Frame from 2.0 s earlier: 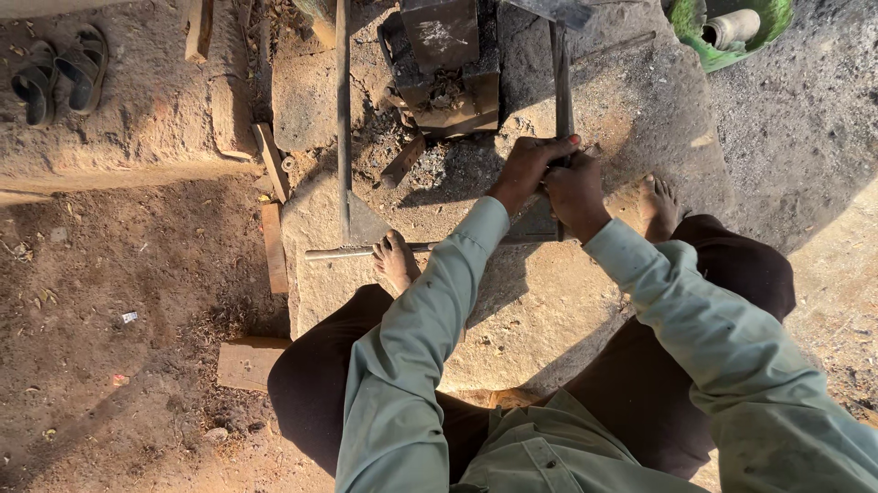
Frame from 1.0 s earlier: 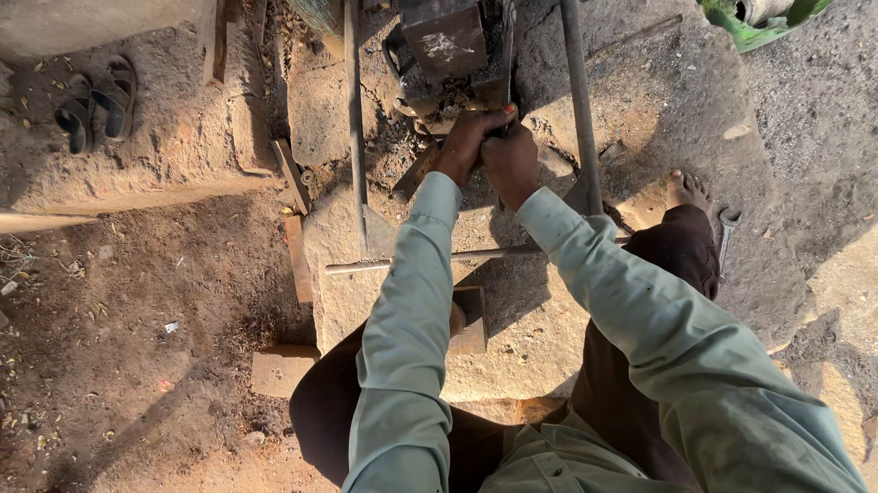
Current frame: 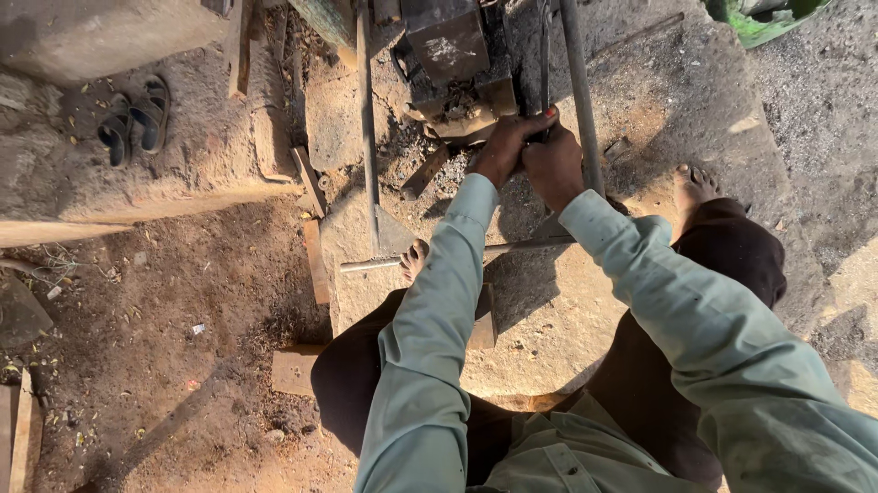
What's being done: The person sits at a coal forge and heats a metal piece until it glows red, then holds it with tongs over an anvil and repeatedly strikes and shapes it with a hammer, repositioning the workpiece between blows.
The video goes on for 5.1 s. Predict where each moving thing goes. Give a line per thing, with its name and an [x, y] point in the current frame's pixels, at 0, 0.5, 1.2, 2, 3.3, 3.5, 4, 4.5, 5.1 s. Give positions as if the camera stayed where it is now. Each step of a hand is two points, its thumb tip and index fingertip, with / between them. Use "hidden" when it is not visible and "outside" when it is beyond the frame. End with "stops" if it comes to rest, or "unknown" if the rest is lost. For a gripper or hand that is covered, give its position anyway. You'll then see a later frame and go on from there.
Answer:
long iron tongs: [545, 85] [576, 102] [623, 113] [566, 82] [587, 88] [591, 86] [592, 94] [599, 112] [490, 183]
curved metal blade: hidden [550, 5] [509, 7] outside outside outside [478, 8] [478, 23] [374, 103]
left hand: [552, 112]/[556, 129] [585, 124]/[591, 142] [647, 138]/[649, 156] [577, 103]/[584, 121] [611, 104]/[614, 129] [612, 104]/[616, 132] [620, 110]/[624, 136] [626, 130]/[628, 160] [503, 151]/[506, 164]
right hand: [531, 144]/[533, 134] [563, 157]/[564, 151] [626, 172]/[625, 170] [558, 133]/[555, 129] [590, 141]/[584, 139] [597, 141]/[591, 143] [607, 151]/[601, 151] [609, 169]/[610, 169] [553, 200]/[572, 221]

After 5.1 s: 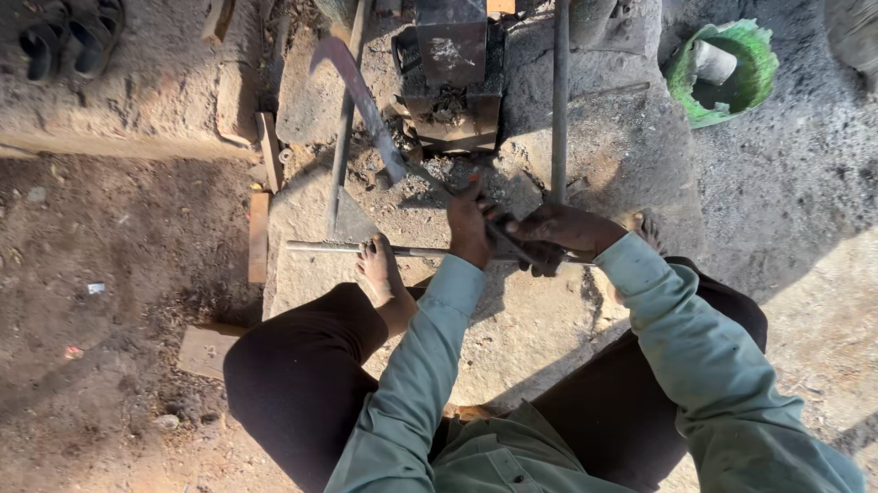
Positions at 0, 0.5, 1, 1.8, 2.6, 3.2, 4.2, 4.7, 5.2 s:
long iron tongs: [461, 203] [450, 188] [469, 127] [460, 119] [454, 114] [435, 139] [404, 196] [417, 214] [419, 180]
curved metal blade: [364, 99] [404, 55] [446, 26] [434, 30] [419, 26] [414, 30] [412, 65] [431, 81] [432, 54]
left hand: [478, 176]/[479, 188] [480, 179]/[479, 205] [508, 136]/[493, 163] [487, 135]/[476, 146] [483, 118]/[474, 136] [464, 158]/[457, 168] [427, 234]/[422, 240] [438, 255]/[428, 258] [452, 204]/[441, 218]
right hand: [517, 232]/[529, 254] [490, 259]/[490, 257] [488, 217]/[491, 212] [483, 198]/[488, 202] [482, 189]/[491, 197] [464, 220]/[470, 222] [403, 292]/[411, 281] [414, 312]/[419, 298] [418, 271]/[429, 257]

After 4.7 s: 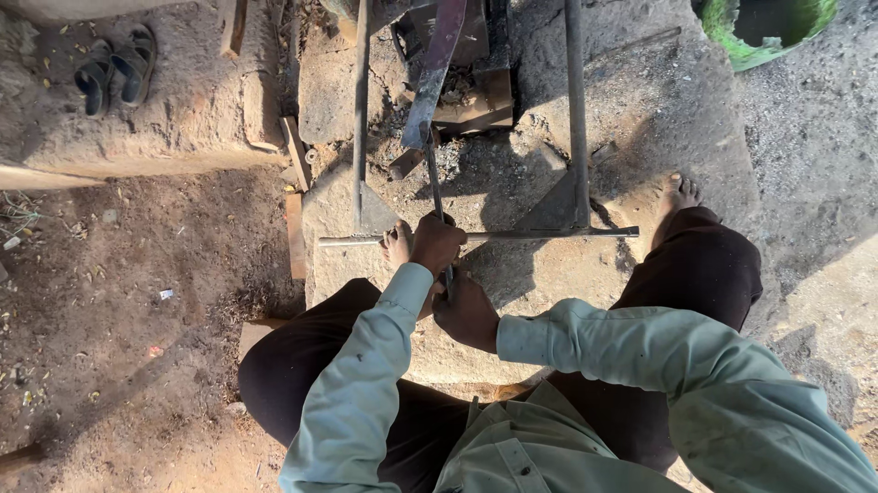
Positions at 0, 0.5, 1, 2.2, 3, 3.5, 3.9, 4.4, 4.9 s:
long iron tongs: [436, 199] [435, 164] [440, 144] [449, 127] [440, 147] [435, 158] [429, 168] [418, 175] [414, 185]
curved metal blade: [438, 60] [434, 32] [438, 22] outside [453, 15] [454, 22] [446, 27] [444, 35] [446, 45]
left hand: [463, 238]/[453, 242] [471, 185]/[460, 201] [471, 174]/[465, 186] [473, 157]/[466, 165] [461, 184]/[456, 189] [458, 193]/[451, 199] [452, 200]/[444, 201] [439, 209]/[431, 206] [431, 222]/[420, 219]
right hand: [440, 296]/[445, 282] [442, 255]/[452, 241] [447, 231]/[455, 224] [446, 218]/[456, 206] [428, 241]/[444, 231] [423, 253]/[438, 238] [417, 259]/[428, 243] [394, 267]/[420, 240] [383, 281]/[411, 255]

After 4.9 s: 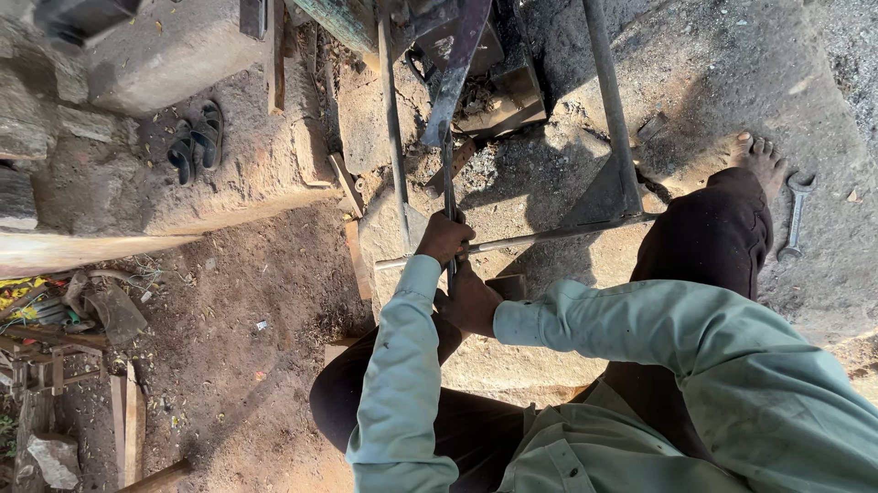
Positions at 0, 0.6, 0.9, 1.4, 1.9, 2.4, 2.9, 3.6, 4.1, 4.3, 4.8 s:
long iron tongs: [450, 201] [431, 207] [435, 176] [450, 151] [456, 162] [456, 174] [462, 157] [472, 139] [485, 126] [491, 121] [499, 110]
curved metal blade: [458, 64] [437, 76] [426, 58] [425, 56] [431, 62] [437, 69] [442, 58] [445, 51] [450, 48] [451, 46] [456, 37]
left hand: [473, 233]/[461, 232] [464, 220]/[454, 229] [473, 189]/[470, 195] [491, 152]/[481, 173] [490, 177]/[482, 185] [492, 188]/[486, 203] [496, 174]/[491, 187] [506, 151]/[503, 162] [519, 134]/[515, 146] [524, 124]/[516, 137] [533, 113]/[529, 129]
right hand: [433, 297]/[457, 269] [450, 295]/[462, 261] [469, 265]/[479, 252] [486, 231]/[497, 227] [488, 241]/[497, 236] [486, 256]/[495, 249] [493, 241]/[502, 236] [510, 221]/[519, 222] [529, 207]/[535, 206] [532, 198]/[538, 198] [542, 186]/[557, 190]

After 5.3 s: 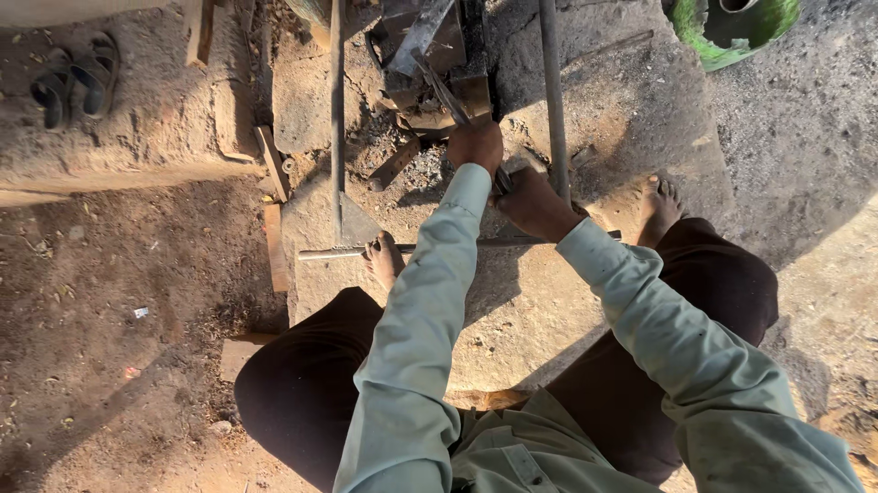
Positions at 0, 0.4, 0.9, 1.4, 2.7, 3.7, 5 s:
long iron tongs: [457, 112] [442, 131] [435, 139] [427, 155] [398, 130] [390, 158] [395, 160]
curved metal blade: [429, 22] [417, 29] [416, 32] [411, 38] [371, 28] [380, 43] [394, 52]
left hand: [488, 119]/[480, 136] [472, 139]/[469, 157] [471, 152]/[469, 166] [457, 166]/[449, 180] [426, 132]/[424, 148] [423, 180]/[419, 184] [431, 189]/[433, 202]
right hand: [493, 202]/[507, 204] [479, 221]/[497, 217] [480, 227]/[494, 229] [463, 244]/[479, 245] [448, 208]/[461, 202] [426, 248]/[437, 244] [418, 255]/[429, 245]

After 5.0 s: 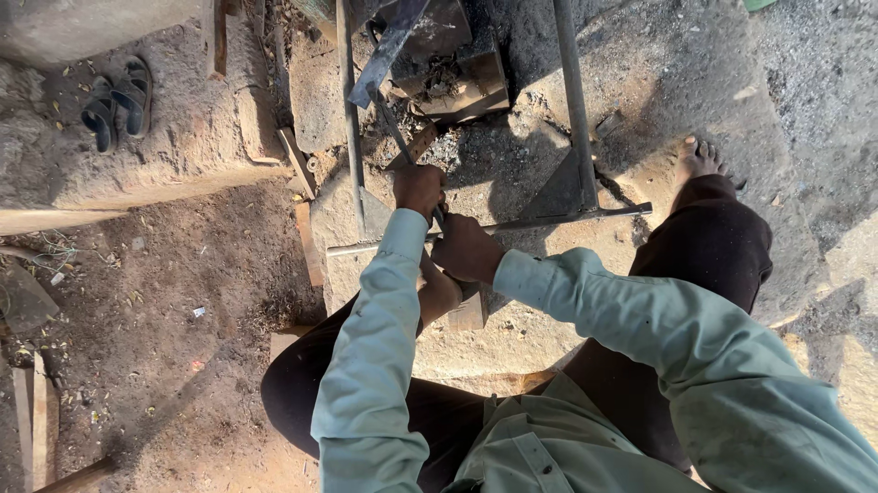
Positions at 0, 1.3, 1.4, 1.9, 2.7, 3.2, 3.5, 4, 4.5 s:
long iron tongs: [405, 152] [426, 124] [425, 128] [416, 150] [402, 167] [392, 191] [383, 185] [384, 160] [394, 143]
curved metal blade: [392, 41] [403, 21] [400, 27] [395, 40] [406, 41] [390, 64] [367, 68] [367, 53] [373, 38]
left hand: [445, 177]/[448, 190] [461, 142]/[458, 153] [458, 139]/[449, 151] [451, 168]/[444, 180] [441, 194]/[439, 207] [431, 208]/[428, 215] [424, 198]/[427, 203] [427, 178]/[427, 187] [427, 155]/[422, 167]
right hand: [434, 246]/[446, 235] [462, 212]/[477, 214] [462, 217]/[477, 217] [455, 239]/[466, 236] [423, 265]/[432, 254] [416, 281]/[425, 269] [419, 262]/[427, 259] [418, 244]/[434, 245] [436, 223]/[448, 219]

